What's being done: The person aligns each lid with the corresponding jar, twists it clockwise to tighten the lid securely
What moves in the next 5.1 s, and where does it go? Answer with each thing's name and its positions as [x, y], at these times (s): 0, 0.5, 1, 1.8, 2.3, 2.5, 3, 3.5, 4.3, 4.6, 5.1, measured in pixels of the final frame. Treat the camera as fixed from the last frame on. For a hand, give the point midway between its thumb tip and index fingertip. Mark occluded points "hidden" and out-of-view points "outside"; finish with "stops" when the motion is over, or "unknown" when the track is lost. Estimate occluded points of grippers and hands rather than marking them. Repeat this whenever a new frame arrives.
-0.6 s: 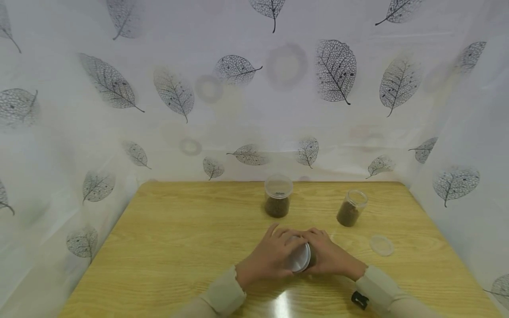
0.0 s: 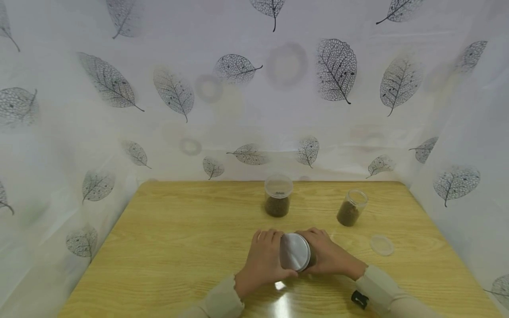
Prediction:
round silver metal lid: [294, 253] [295, 253] [296, 254] [293, 247] [294, 248] [293, 249] [294, 249] [292, 249] [291, 249] [289, 247] [261, 228]
short wide jar with dark contents: [304, 255] [304, 256] [304, 256] [303, 252] [303, 252] [303, 252] [303, 253] [302, 252] [300, 252] [297, 251] [262, 238]
left hand: [290, 255] [290, 254] [291, 253] [291, 250] [291, 251] [291, 251] [290, 251] [287, 252] [290, 252] [282, 251] [259, 235]
right hand: [298, 254] [299, 255] [299, 255] [297, 251] [297, 252] [296, 252] [296, 252] [296, 253] [294, 252] [291, 250] [262, 233]

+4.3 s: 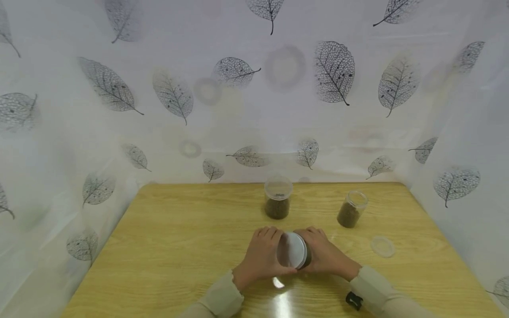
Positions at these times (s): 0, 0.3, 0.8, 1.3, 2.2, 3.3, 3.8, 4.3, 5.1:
round silver metal lid: [291, 251] [289, 249] [261, 230] [226, 208] [202, 206] [198, 208] stops
short wide jar with dark contents: [301, 254] [297, 253] [262, 240] [228, 219] [205, 217] stops
left hand: [290, 254] [282, 253] [259, 237] [222, 220] [194, 220] [197, 213] [256, 220] [310, 226] [351, 202]
right hand: [294, 254] [291, 252] [262, 235] [233, 213] [212, 213] [234, 230] [279, 261] [338, 261] [375, 239]

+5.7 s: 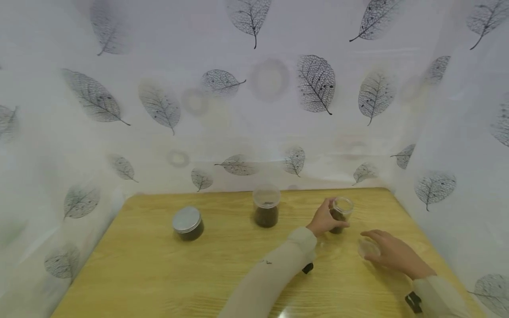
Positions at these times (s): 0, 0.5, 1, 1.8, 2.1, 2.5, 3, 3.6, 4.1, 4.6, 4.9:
narrow clear jar with dark contents: [340, 216] [340, 215] [340, 216] [338, 216] [334, 217] [330, 224] [319, 234] [301, 256] [289, 265] [281, 268] [281, 270]
translucent plastic lid: [369, 250] [368, 249] [368, 249] [368, 245] [369, 242] [367, 239] [358, 237] [347, 240] [335, 245] [317, 257] [305, 262]
left hand: [344, 212] [346, 216] [346, 217] [343, 218] [340, 220] [336, 228] [321, 240] [302, 260] [290, 269] [282, 273] [280, 274]
right hand: [363, 248] [361, 252] [361, 250] [363, 245] [361, 240] [358, 238] [351, 237] [342, 241] [332, 246] [315, 258] [304, 264]

